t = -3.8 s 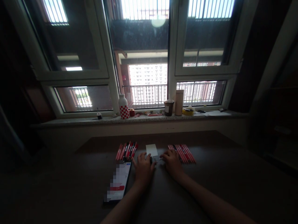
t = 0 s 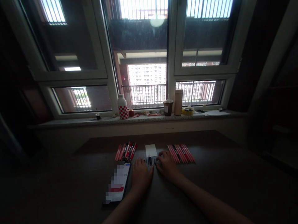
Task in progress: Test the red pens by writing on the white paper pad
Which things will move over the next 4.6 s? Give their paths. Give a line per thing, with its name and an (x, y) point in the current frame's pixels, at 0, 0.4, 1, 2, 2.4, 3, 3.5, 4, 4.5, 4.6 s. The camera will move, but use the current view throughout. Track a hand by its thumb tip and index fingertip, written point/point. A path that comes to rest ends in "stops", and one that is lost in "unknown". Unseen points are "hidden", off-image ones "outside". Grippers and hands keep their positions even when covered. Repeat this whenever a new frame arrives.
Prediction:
left hand: (151, 166)/(143, 159) (153, 165)/(154, 158) (157, 167)/(159, 166) (155, 164)/(159, 163) (153, 163)/(156, 163) stops
right hand: (158, 164)/(156, 161) (160, 160)/(158, 157) (163, 159)/(160, 155) (163, 159)/(160, 156) (163, 159)/(159, 154) (161, 160)/(159, 159) (161, 159)/(159, 158) (161, 160)/(158, 159) stops

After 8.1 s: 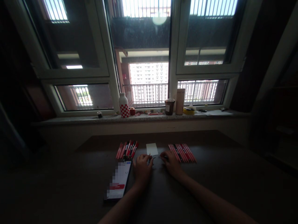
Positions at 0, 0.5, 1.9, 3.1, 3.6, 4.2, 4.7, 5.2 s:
left hand: (152, 159)/(152, 158) (153, 160)/(154, 159) (152, 160)/(154, 157) (151, 160)/(152, 157) (153, 163)/(153, 160) (153, 163)/(155, 159) (154, 163)/(155, 159) (155, 165)/(155, 163)
right hand: (163, 158)/(160, 157) (162, 159)/(160, 158) (159, 159)/(157, 158) (163, 153)/(163, 151) (160, 158)/(158, 156) (162, 161)/(159, 160) stops

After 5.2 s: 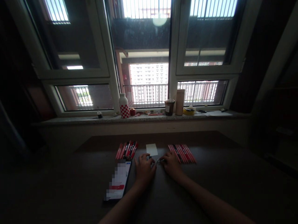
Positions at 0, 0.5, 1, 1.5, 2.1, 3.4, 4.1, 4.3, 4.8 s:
left hand: (155, 165)/(155, 164) (152, 161)/(153, 161) (149, 161)/(151, 159) (149, 160)/(152, 159) (150, 160)/(153, 160) (150, 163)/(154, 160) (152, 162)/(154, 160) stops

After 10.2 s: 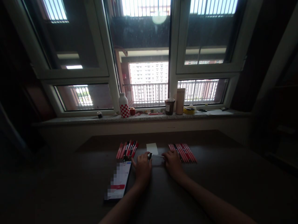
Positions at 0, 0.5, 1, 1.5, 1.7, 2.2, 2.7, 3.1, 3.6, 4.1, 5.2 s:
clear pen barrel: (159, 156) (159, 155) (158, 156) (157, 157) (157, 158) (157, 158) (159, 156) (159, 156) (159, 156) (161, 154) (166, 152)
black pen grip: (149, 156) (150, 156) (152, 156) (154, 157) (155, 158) (155, 157) (156, 156) (156, 156) (156, 156) (159, 153) (163, 152)
left hand: (150, 159)/(150, 153) (149, 159)/(150, 155) (149, 158)/(152, 156) (151, 160)/(155, 158) (152, 160)/(155, 158) (152, 161)/(155, 157) (149, 161)/(149, 158) (149, 162)/(148, 161) (148, 161)/(148, 161) (145, 160)/(146, 159) (142, 160)/(144, 159)
right hand: (166, 157)/(161, 156) (165, 157)/(161, 156) (166, 158)/(160, 156) (163, 158)/(159, 157) (162, 159)/(158, 157) (162, 159)/(158, 158) (165, 157)/(161, 155) (165, 157)/(161, 155) (165, 157)/(161, 156) (167, 156)/(164, 155) (173, 156)/(167, 152)

